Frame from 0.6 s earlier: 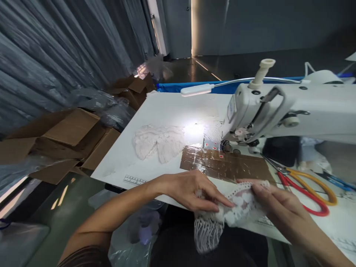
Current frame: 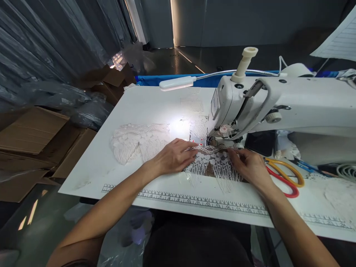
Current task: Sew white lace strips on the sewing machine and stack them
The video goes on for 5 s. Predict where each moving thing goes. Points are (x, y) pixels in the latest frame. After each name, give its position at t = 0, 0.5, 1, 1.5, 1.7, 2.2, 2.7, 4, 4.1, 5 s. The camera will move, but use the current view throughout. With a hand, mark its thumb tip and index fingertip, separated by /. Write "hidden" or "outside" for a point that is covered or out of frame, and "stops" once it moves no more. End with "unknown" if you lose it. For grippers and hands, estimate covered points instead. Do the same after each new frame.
white lace strip: (213, 163) (215, 165) (195, 166) (194, 162) (193, 164) (194, 163) (193, 164) (196, 165) (198, 163) (200, 160)
left hand: (194, 160)/(199, 155) (202, 166)/(203, 159) (195, 162)/(192, 149) (193, 157)/(186, 142) (191, 157)/(186, 143) (193, 156)/(186, 142) (192, 156)/(185, 142) (202, 162)/(205, 152) (203, 160)/(205, 150) (204, 157)/(209, 147)
right hand: (228, 152)/(230, 160) (223, 159)/(222, 155) (216, 158)/(210, 151) (212, 161)/(204, 148) (209, 161)/(202, 150) (214, 163)/(204, 155) (216, 171)/(203, 166) (215, 171)/(203, 165) (215, 169)/(204, 162) (216, 166)/(204, 157)

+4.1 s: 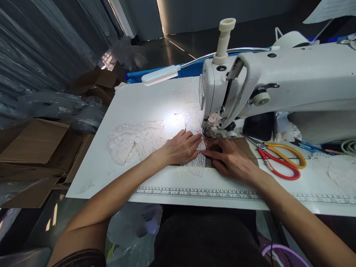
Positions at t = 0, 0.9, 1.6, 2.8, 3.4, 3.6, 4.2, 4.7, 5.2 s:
white lace strip: (195, 156) (196, 153) (198, 153) (197, 144) (196, 142) (197, 141) (197, 138) stops
left hand: (200, 152)/(202, 142) (200, 149)/(205, 138) (200, 150)/(205, 146) (195, 141)/(199, 133) (200, 151)/(197, 152) (201, 150)/(198, 150) (200, 152)/(202, 152) (201, 154)/(200, 155) (200, 154)/(200, 157)
right hand: (213, 160)/(200, 154) (214, 156)/(201, 149) (213, 155)/(202, 148) (230, 149)/(220, 140) (206, 162)/(204, 153) (207, 155)/(205, 155) (212, 160)/(203, 157) (215, 166)/(202, 159) (215, 148)/(204, 142)

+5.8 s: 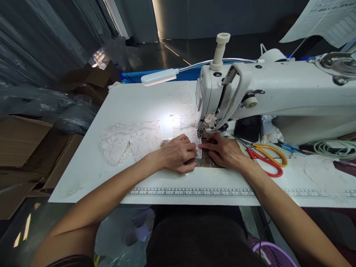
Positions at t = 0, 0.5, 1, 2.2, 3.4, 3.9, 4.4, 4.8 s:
white lace strip: (192, 139) (191, 134) (190, 129) (188, 124) (188, 120) stops
white lace strip: hidden hidden hidden hidden hidden (132, 147) (143, 151) (190, 191)
left hand: (196, 163)/(195, 160) (195, 161)/(198, 151) (196, 159)/(198, 145) (198, 156)/(198, 137) (138, 124)/(138, 118) (114, 137)/(119, 137) (154, 164)/(159, 162) (200, 186)/(211, 163)
right hand: (209, 151)/(199, 147) (207, 148)/(198, 141) (207, 149)/(199, 142) (216, 132)/(215, 141) unknown

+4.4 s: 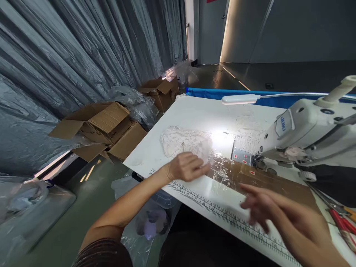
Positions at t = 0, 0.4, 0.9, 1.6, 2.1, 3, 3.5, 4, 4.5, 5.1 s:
white lace strip: (199, 154) (243, 214) (259, 183) (251, 185) (239, 180) (235, 175) (233, 174) (233, 175) (233, 174) (235, 176)
left hand: (205, 169)/(209, 169) (260, 215)/(280, 197) (238, 170)/(243, 161) (252, 191)/(247, 167) (239, 174)/(234, 160) (238, 172)/(229, 156) (235, 167)/(227, 153) (236, 169)/(228, 155) (234, 166)/(229, 157) (234, 162)/(235, 159)
right hand: (252, 196)/(237, 191) (242, 205)/(236, 209) (274, 176)/(276, 183) (257, 175)/(252, 168) (261, 182)/(251, 169) (259, 187)/(247, 172) (261, 184)/(248, 169) (261, 192)/(246, 180) stops

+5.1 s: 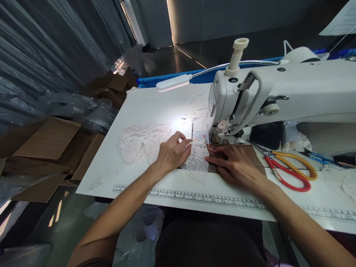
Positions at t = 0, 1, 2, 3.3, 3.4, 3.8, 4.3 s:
white lace strip: (196, 160) (201, 158) (203, 157) (204, 149) (205, 149) (199, 144) (200, 142)
left hand: (192, 148)/(193, 144) (208, 151)/(210, 143) (207, 153)/(214, 145) (208, 147)/(209, 139) (208, 147)/(209, 139) (203, 125)/(202, 125) (207, 160)/(204, 159)
right hand: (218, 166)/(206, 160) (218, 161)/(208, 153) (219, 161)/(208, 152) (217, 152)/(210, 145) (217, 154)/(210, 145) (228, 160)/(219, 146) (232, 165)/(222, 153)

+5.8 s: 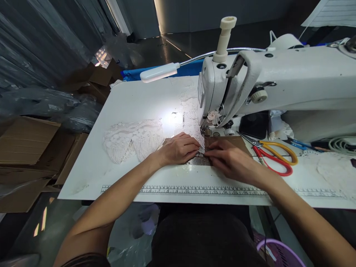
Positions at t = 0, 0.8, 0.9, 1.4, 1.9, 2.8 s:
white lace strip: (194, 138) (193, 136) (193, 136) (192, 131) (191, 128) (190, 123)
left hand: (198, 152)/(200, 152) (198, 153)/(197, 156) (198, 154)/(197, 156) (198, 158)/(197, 154) (198, 155)/(199, 147) (199, 151)/(202, 138)
right hand: (212, 157)/(202, 153) (212, 150)/(201, 145) (212, 151)/(201, 147) (211, 149)/(201, 145) (211, 147)/(202, 139) (212, 144)/(205, 137)

